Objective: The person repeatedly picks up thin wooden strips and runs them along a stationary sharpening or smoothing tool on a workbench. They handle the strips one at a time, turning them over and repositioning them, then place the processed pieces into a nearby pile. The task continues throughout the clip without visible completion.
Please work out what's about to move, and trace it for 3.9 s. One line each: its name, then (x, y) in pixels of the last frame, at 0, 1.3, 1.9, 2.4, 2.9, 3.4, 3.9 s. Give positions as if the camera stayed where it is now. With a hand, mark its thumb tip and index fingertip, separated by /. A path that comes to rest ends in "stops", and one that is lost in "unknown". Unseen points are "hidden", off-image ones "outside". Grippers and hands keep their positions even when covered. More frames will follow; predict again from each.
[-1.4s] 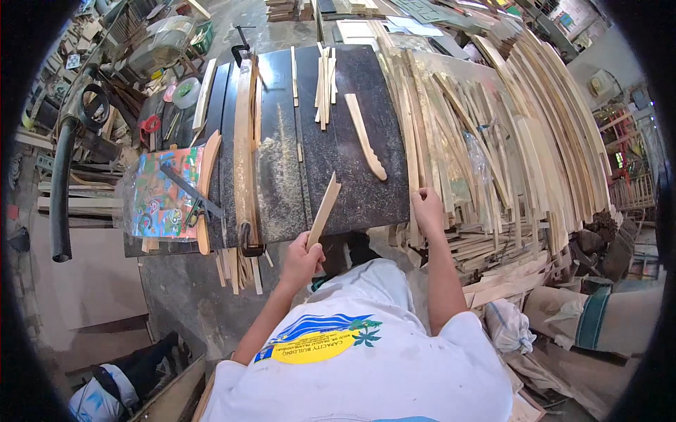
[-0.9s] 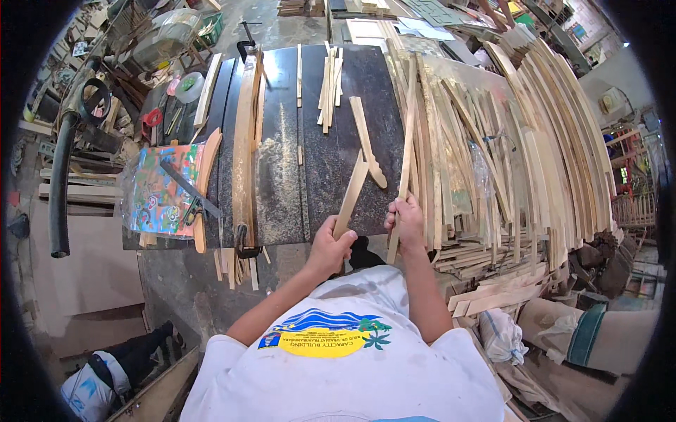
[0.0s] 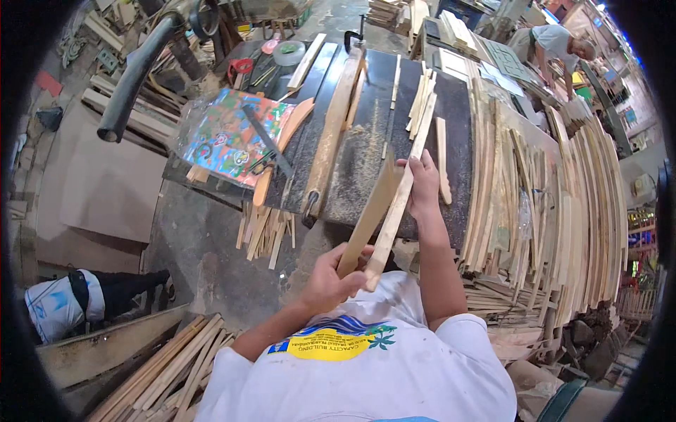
flat wooden push stick with notched tip: (370, 216) (318, 219) (297, 305) (300, 300) (284, 291) (281, 273) (284, 239)
long pale wooden strip: (406, 185) (382, 193) (330, 198) (332, 195) (336, 177) (336, 166) (341, 149)
left hand: (367, 274)/(372, 251) (319, 290)/(322, 264) (294, 336)/(292, 325) (303, 329)/(295, 319) (304, 314)/(292, 307) (309, 296)/(288, 289) (313, 270)/(287, 257)
right hand: (416, 155)/(411, 153) (422, 123)/(410, 127) (336, 176)/(341, 171) (338, 166)/(343, 163) (342, 150)/(346, 147) (339, 159)/(341, 161) (346, 138)/(348, 138)

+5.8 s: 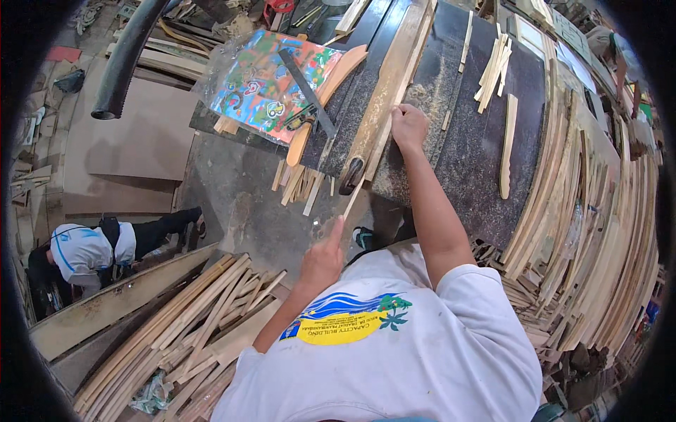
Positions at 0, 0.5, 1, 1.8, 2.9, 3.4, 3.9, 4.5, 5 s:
flat wooden push stick with notched tip: (350, 205) (356, 191) (367, 165) (376, 143) (389, 110) (401, 74) (411, 51) (393, 33) (408, 95)
wooden push stick with wavy handle: (508, 146) (508, 146) (508, 146) (508, 140) (443, 95) (447, 64) (450, 42) (468, 46) (501, 156)
long pale wooden strip: (404, 87) (407, 75) (414, 57) (421, 42) (429, 23) (430, 14) outside outside (463, 46)
left hand: (339, 248)/(338, 216) (347, 236)/(345, 206) (358, 207)/(353, 177) (365, 184)/(363, 154) (376, 145)/(376, 119) (392, 101)/(391, 83) (402, 72)/(398, 55) (384, 66)/(378, 42) (396, 129)/(395, 108)
right hand: (396, 109)/(397, 109) (394, 117)/(394, 117) (402, 94)/(403, 94) (492, 164)/(509, 161) (452, 111)/(451, 105) (455, 76)/(454, 73) (458, 54)/(457, 52) (480, 67)/(481, 64) (500, 187)/(507, 173)

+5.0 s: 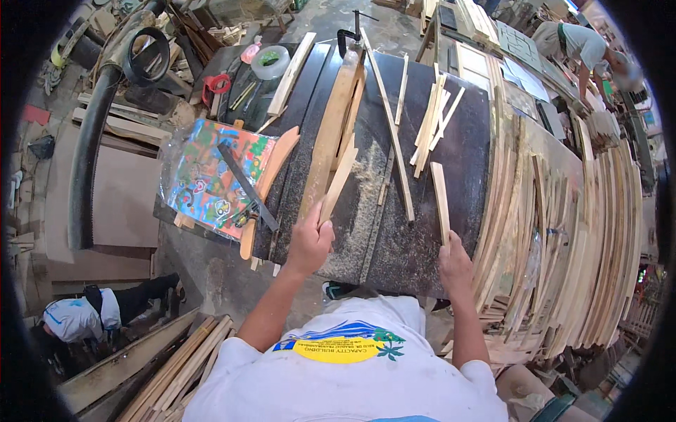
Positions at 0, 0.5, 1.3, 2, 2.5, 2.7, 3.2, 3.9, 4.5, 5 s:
flat wooden push stick with notched tip: (337, 185) (346, 229) (293, 328) (283, 327) (279, 312) (279, 305) (278, 295) (279, 274) (282, 255) (296, 295)
long pale wooden strip: (390, 118) (381, 146) (315, 276) (309, 255) (315, 233) (318, 228) (318, 219) (328, 193) (326, 178) (322, 194)
left hand: (327, 223)/(327, 198) (351, 266)/(343, 261) (296, 357)/(294, 349) (295, 351)/(292, 348) (300, 331)/(294, 331) (299, 324)/(295, 324) (300, 315)/(295, 316) (305, 292)/(300, 296) (311, 272)/(303, 278) (288, 325)/(282, 303)
right hand: (443, 248)/(451, 231) (384, 201)/(383, 206) (335, 217)/(342, 207) (328, 208)/(332, 205) (334, 182)/(338, 180) (336, 175)/(340, 174) (330, 190)/(334, 189) (332, 187)/(336, 187) (329, 196)/(332, 196) (333, 186)/(337, 186)

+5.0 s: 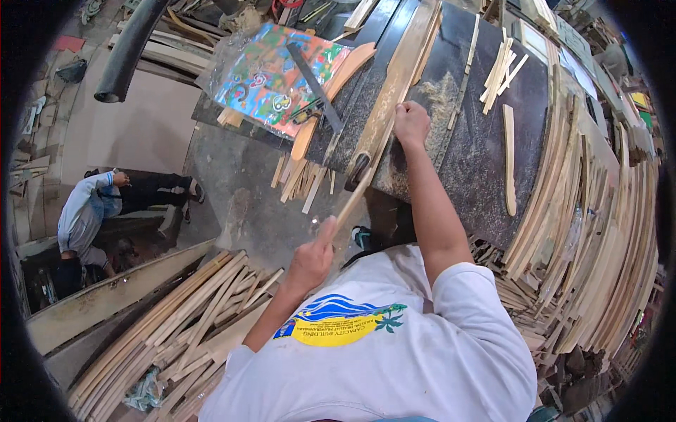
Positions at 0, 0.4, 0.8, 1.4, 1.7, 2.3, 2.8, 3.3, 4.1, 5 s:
flat wooden push stick with notched tip: (346, 209) (352, 205) (361, 187) (373, 160) (374, 159) (375, 155) (383, 132) (391, 116) (401, 85) (412, 61)
wooden push stick with wavy handle: (510, 159) (510, 159) (510, 159) (510, 159) (510, 159) (439, 129) (444, 105) (441, 114) (453, 91) (456, 41)
long pale wooden strip: (406, 90) (404, 87) (409, 74) (417, 56) (417, 54) (419, 53) (427, 40) (430, 36) (441, 9) (440, 3)
left hand: (329, 245)/(329, 216) (342, 247)/(341, 217) (351, 235)/(348, 203) (359, 204)/(358, 174) (361, 202)/(360, 172) (361, 199)/(360, 169) (369, 173)/(369, 144) (377, 153)/(377, 125) (392, 113)/(391, 93) (402, 86)/(400, 69)
right hand: (399, 107)/(401, 109) (397, 104)/(400, 105) (397, 105)/(399, 107) (399, 94)/(401, 96) (475, 131)/(490, 128) (445, 152)/(446, 140) (450, 124)/(448, 117) (444, 131)/(443, 124) (456, 108)/(453, 103) (457, 53)/(456, 52)

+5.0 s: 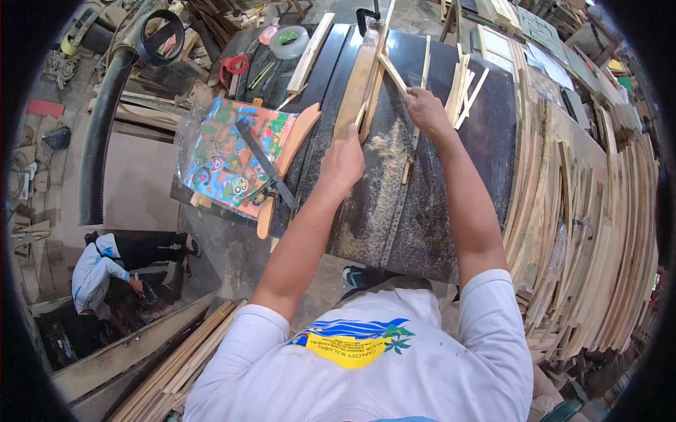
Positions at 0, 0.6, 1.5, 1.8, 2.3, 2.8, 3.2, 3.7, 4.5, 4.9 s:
flat wooden push stick with notched tip: (359, 117) (362, 68) (400, 260) (417, 249) (455, 244) (449, 271) (369, 285) (327, 286) (314, 270) (312, 260)
wooden push stick with wavy handle: (401, 85) (422, 68) (475, 200) stops
long pale wooden strip: (381, 42) (393, 26) hidden hidden hidden hidden hidden hidden hidden hidden
long brownish wooden strip: hidden hidden (510, 230) (514, 223) (497, 232) (498, 225) (436, 221) (355, 215) (352, 187) (356, 165)
left hand: (351, 148)/(349, 128) (350, 109)/(346, 84) (375, 288)/(384, 269) (393, 280)/(400, 266) (449, 279)/(443, 268) (431, 308)/(426, 292) (356, 318)/(355, 305) (325, 316)/(329, 312) (325, 301)/(308, 292) (330, 290)/(303, 278)
right hand: (408, 94)/(409, 91) (418, 84)/(419, 85) (499, 262)/(507, 262) (494, 265)/(501, 268) (480, 261)/(484, 249) (479, 239)/(475, 234) (447, 200)/(448, 200) (358, 200)/(367, 189) (351, 179)/(356, 170) (356, 163)/(359, 159)

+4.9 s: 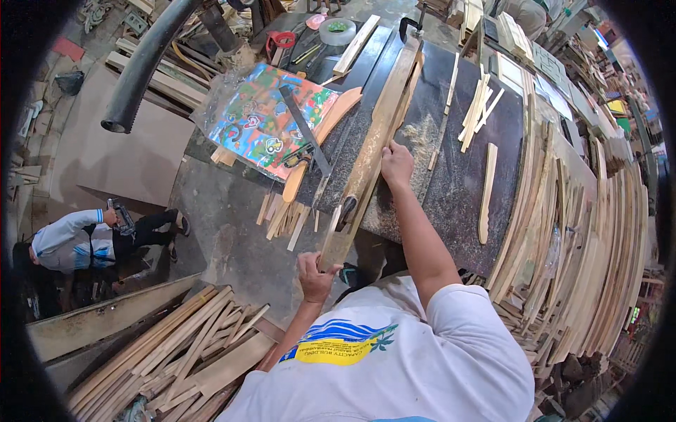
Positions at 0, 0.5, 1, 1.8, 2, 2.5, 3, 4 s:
flat wooden push stick with notched tip: (330, 234) (335, 219) (340, 191) (339, 252) (340, 247) (349, 229) (351, 223) (334, 232)
long brownish wooden strip: (387, 148) (386, 143) (392, 133) (389, 140) (389, 138) (393, 126) (401, 119) (395, 122)
left hand: (344, 267)/(318, 253) (344, 257)/(318, 233) (352, 236)/(327, 209) (322, 291)/(322, 263) (328, 288)/(326, 259) (338, 273)/(337, 243) (340, 269)/(338, 240) (323, 272)/(320, 242)
right hand: (384, 148)/(386, 146) (381, 159)/(383, 161) (388, 143)/(390, 146) (380, 157)/(383, 159) (380, 157)/(383, 159) (385, 144)/(388, 146) (380, 159)/(381, 163) (370, 159)/(369, 164)

